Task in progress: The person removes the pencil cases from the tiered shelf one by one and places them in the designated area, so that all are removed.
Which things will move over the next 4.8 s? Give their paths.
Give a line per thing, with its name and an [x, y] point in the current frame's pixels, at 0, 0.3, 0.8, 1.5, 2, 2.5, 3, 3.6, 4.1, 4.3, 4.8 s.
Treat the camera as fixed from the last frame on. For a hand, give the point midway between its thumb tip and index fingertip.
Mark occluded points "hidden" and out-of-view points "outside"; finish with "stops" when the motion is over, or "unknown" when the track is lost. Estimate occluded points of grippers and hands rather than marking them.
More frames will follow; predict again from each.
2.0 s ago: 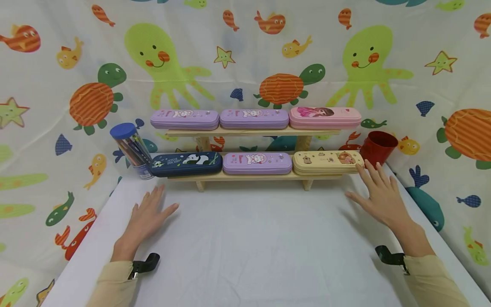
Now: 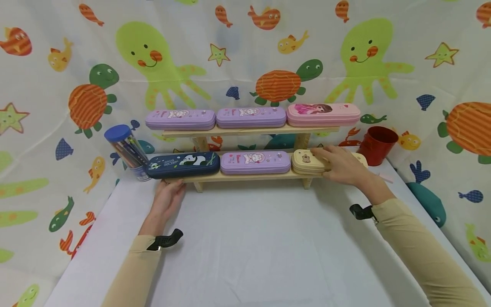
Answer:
cream capybara pencil case: [330, 160] [339, 163] [371, 173] [416, 198] [426, 217] stops
right hand: [314, 162] [325, 163] [354, 166] [399, 186] [412, 203] [407, 201] [369, 182] [312, 165] [269, 161] [255, 162] [244, 166]

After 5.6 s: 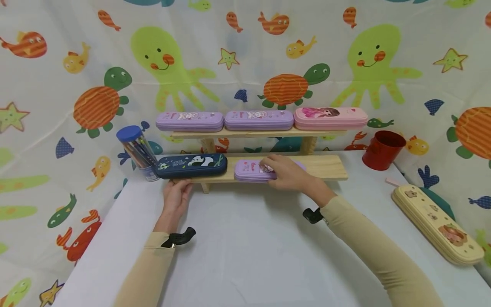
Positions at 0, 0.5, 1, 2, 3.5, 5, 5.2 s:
purple bunny pencil case: [270, 170] [283, 176] [294, 183] [340, 191] [401, 224] [405, 226] [405, 226]
right hand: [260, 174] [273, 180] [284, 186] [330, 189] [388, 215] [359, 200] [347, 194]

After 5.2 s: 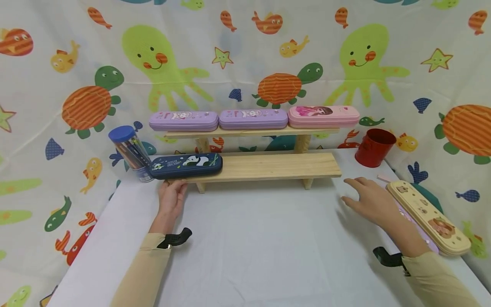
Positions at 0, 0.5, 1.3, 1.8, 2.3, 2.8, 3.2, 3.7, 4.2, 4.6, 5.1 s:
navy panda pencil case: [186, 165] [186, 165] [186, 165] [186, 165] [184, 164] [186, 164] [197, 164] [207, 165] [224, 169] [237, 172] [257, 171]
right hand: [340, 191] [305, 182] [254, 177] [226, 167] [200, 164] [190, 168] [197, 171] [205, 170] [217, 169] [228, 170] [249, 170]

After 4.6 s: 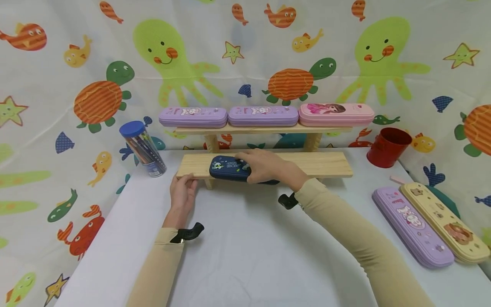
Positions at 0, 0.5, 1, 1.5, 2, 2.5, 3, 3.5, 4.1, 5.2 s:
navy panda pencil case: [245, 170] [266, 169] [292, 167] [320, 172] [345, 181] [365, 198] [375, 224] [382, 230] [386, 231] [386, 232]
right hand: [236, 168] [258, 168] [285, 166] [315, 171] [338, 179] [358, 194] [365, 220] [373, 227] [375, 223] [347, 158]

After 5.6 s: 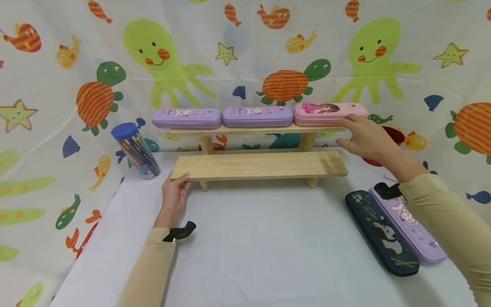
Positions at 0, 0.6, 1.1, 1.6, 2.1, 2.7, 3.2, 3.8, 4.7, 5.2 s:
pink girl pencil case: [331, 113] [330, 113] [330, 114] [336, 120] [340, 131] [340, 159] [334, 189] [329, 216] [342, 227] [342, 227]
right hand: [332, 132] [324, 111] [321, 116] [323, 119] [326, 126] [327, 150] [319, 177] [313, 203] [324, 216] [322, 194]

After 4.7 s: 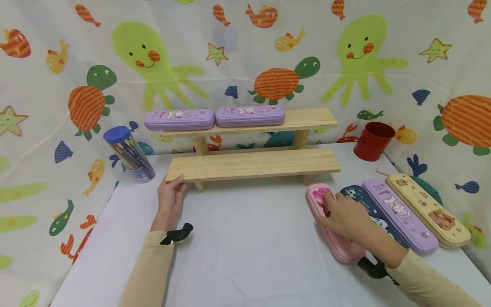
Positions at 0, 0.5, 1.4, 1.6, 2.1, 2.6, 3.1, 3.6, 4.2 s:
purple bunny pencil case: [250, 114] [250, 114] [250, 114] [250, 114] [250, 114] [250, 115] [249, 116] [252, 118] [262, 129]
right hand: [317, 212] [315, 191] [281, 155] [272, 146] [255, 123] [248, 116] [245, 117] [248, 122] [253, 130]

